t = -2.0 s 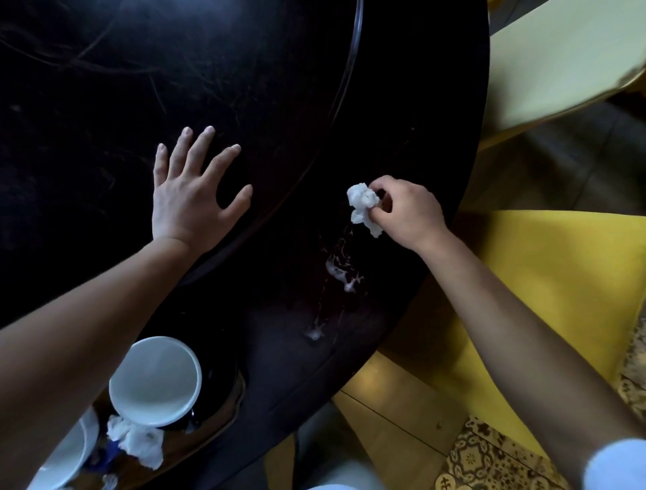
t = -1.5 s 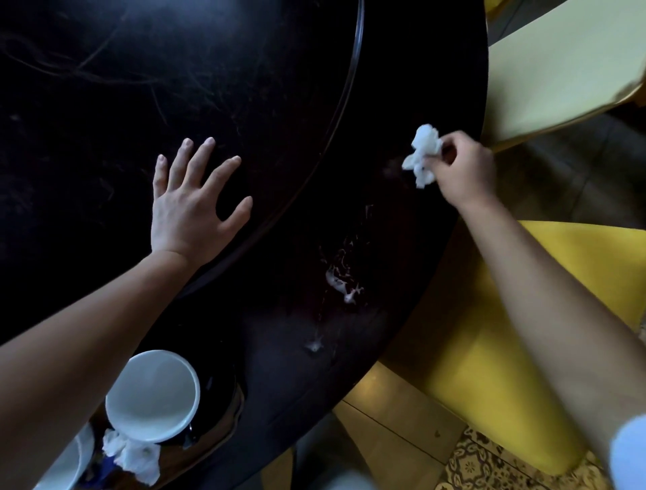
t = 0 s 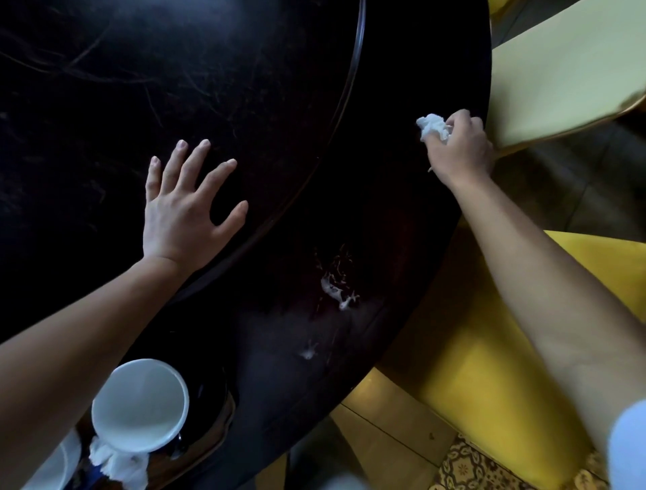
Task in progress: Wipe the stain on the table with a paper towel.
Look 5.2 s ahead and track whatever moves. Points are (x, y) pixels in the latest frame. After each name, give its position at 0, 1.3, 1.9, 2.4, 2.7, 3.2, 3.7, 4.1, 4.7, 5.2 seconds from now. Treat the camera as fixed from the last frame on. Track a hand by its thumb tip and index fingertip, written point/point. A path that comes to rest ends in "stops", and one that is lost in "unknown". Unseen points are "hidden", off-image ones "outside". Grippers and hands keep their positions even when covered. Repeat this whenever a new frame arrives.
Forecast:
crumpled white paper towel: (434, 128) (295, 370) (332, 272) (394, 203) (347, 257) (345, 281) (364, 208) (332, 320) (310, 305) (298, 298)
right hand: (434, 130)/(449, 128) (307, 373)/(306, 362) (345, 272)/(347, 263) (405, 213)/(408, 202) (355, 266)/(358, 256) (360, 286)/(360, 272) (375, 216)/(374, 203) (352, 325)/(345, 311) (325, 318)/(321, 301) (320, 308)/(308, 293)

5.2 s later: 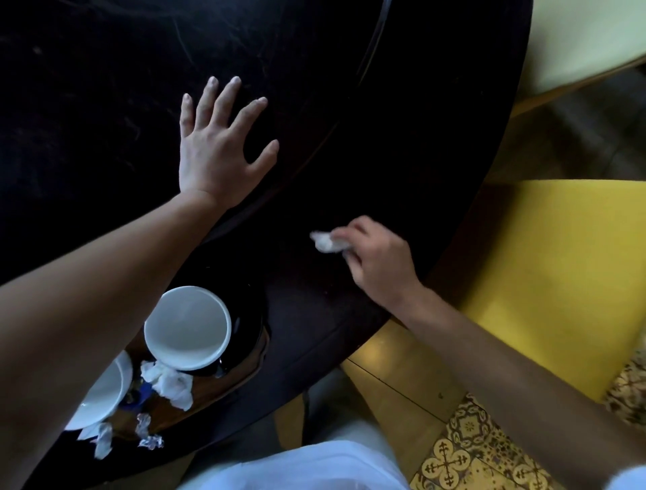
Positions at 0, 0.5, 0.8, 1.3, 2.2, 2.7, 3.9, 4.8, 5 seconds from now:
crumpled white paper towel: (328, 241) (344, 272) (384, 214) (339, 267) (430, 192) (491, 70) (355, 229) (156, 408) (156, 405)
left hand: (273, 140)/(259, 98) (272, 141)/(257, 98) (270, 144)/(256, 101) (267, 146)/(253, 102) (273, 143)/(258, 99) (279, 134)/(262, 92) (210, 125)/(205, 97) outside outside
right hand: (349, 251)/(338, 236) (367, 278)/(356, 264) (400, 230)/(394, 212) (363, 274)/(350, 259) (450, 209)/(444, 193) (505, 83)/(501, 70) (368, 236)/(364, 222) (159, 426)/(155, 421) (158, 419)/(155, 412)

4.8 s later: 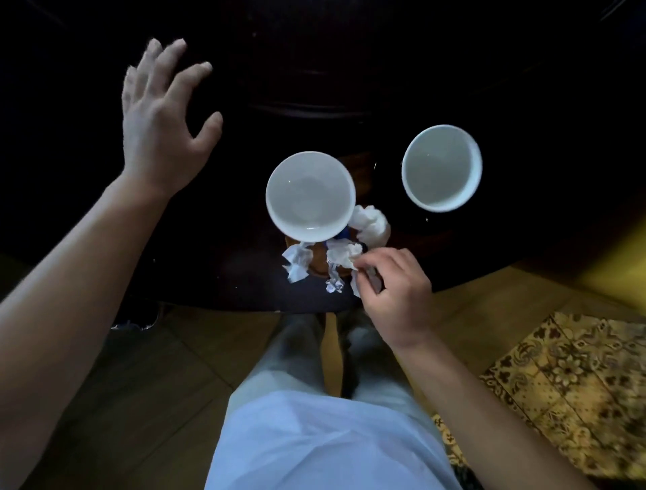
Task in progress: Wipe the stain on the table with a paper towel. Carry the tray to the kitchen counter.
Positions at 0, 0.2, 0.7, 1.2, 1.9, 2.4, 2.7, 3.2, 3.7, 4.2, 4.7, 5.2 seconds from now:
crumpled white paper towel: (345, 257) (340, 255) (350, 264) (350, 264) (350, 264) (350, 264) (350, 264) (350, 264) (349, 269) (349, 266) (358, 249) (307, 303)
oval wooden tray: (371, 207) (371, 207) (371, 207) (371, 207) (371, 207) (371, 207) (371, 207) (371, 216) (370, 223) (372, 216) (396, 173) (352, 189)
white bowl: (311, 197) (311, 197) (311, 197) (311, 197) (311, 197) (311, 197) (311, 197) (311, 197) (304, 199) (301, 187) (282, 116) (113, 76)
black cup with white interior and saucer: (441, 171) (441, 171) (441, 171) (441, 171) (441, 171) (441, 171) (441, 171) (441, 171) (438, 175) (448, 162) (532, 79) outside
balled-up white tissue: (371, 224) (371, 224) (371, 224) (371, 224) (371, 224) (371, 224) (371, 224) (371, 224) (370, 234) (372, 228) (393, 191) (349, 210)
small silvery-white wrapper: (297, 261) (297, 261) (297, 261) (309, 264) (311, 258) (297, 256) (306, 258) (306, 258) (308, 265) (303, 260) (286, 240) (154, 310)
crumpled foil wrapper: (334, 282) (334, 282) (334, 282) (335, 280) (330, 265) (328, 264) (328, 264) (328, 264) (328, 269) (325, 265) (321, 246) (238, 308)
left hand: (215, 110)/(201, 66) (206, 130)/(192, 81) (295, 291)/(273, 253) (333, 290)/(306, 256) (308, 268)/(300, 257) (315, 258)/(286, 242) (286, 265)/(276, 244) (296, 247)/(279, 240) (295, 254)/(284, 239) (292, 251)/(279, 221) (271, 236)/(245, 179) (53, 387)/(105, 190)
right hand: (364, 266)/(361, 261) (356, 263)/(356, 255) (383, 283)/(398, 265) (478, 230)/(487, 216) (452, 225)/(464, 207) (455, 225)/(465, 205) (455, 225)/(464, 206) (443, 233)/(459, 210) (447, 239)/(455, 206) (456, 237)/(462, 190) (512, 207)/(525, 140) (543, 218)/(552, 112)

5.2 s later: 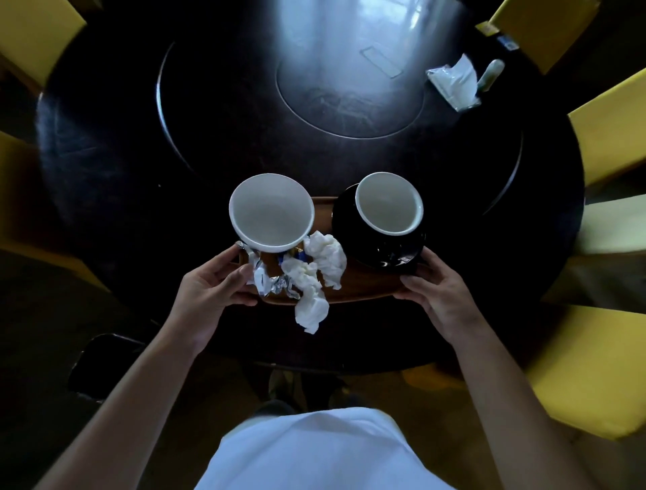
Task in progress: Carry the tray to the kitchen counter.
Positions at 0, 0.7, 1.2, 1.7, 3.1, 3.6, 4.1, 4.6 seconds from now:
crumpled white paper towel: (307, 294) (238, 406) outside hidden hidden hidden hidden hidden
oval wooden tray: (329, 253) (239, 345) outside hidden hidden hidden hidden hidden
white bowl: (272, 212) (107, 364) outside hidden hidden hidden hidden hidden
black cup with white interior and saucer: (387, 210) (269, 258) outside hidden hidden hidden hidden hidden
balled-up white tissue: (327, 258) (236, 357) outside hidden hidden hidden hidden hidden
small silvery-white wrapper: (259, 275) (160, 449) outside hidden hidden hidden hidden hidden
crumpled foil wrapper: (283, 286) (201, 431) outside hidden hidden hidden hidden hidden
left hand: (251, 268)/(244, 243) outside/(120, 427) outside unknown
right hand: (402, 279)/(406, 245) (338, 307)/(319, 249) outside/(71, 486) unknown

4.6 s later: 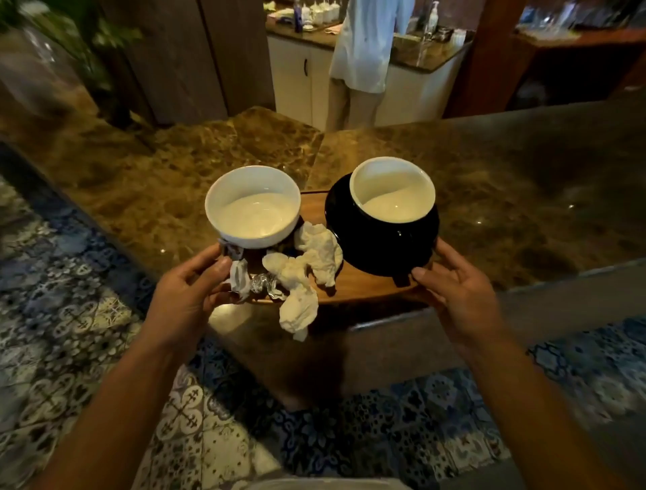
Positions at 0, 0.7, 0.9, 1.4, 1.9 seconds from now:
crumpled white paper towel: (294, 294) (280, 219) (289, 214) (288, 223) (288, 221)
oval wooden tray: (323, 250) (305, 190) (311, 187) (308, 201) (309, 202)
white bowl: (252, 206) (257, 158) (267, 159) (271, 173) (272, 174)
black cup with white interior and saucer: (390, 199) (352, 157) (353, 157) (346, 174) (344, 174)
balled-up white tissue: (321, 252) (300, 192) (308, 190) (306, 201) (306, 201)
small silvery-white wrapper: (239, 278) (244, 206) (256, 202) (260, 209) (263, 206)
crumpled foil wrapper: (265, 287) (261, 213) (271, 210) (273, 217) (275, 215)
left hand: (233, 262)/(223, 239) (237, 200)/(238, 184) (250, 197)/(250, 185) (255, 206)/(253, 198) (256, 203)/(256, 197)
right hand: (413, 274)/(427, 239) (365, 211)/(382, 190) (365, 204)/(382, 187) (355, 214)/(371, 200) (354, 215)/(368, 202)

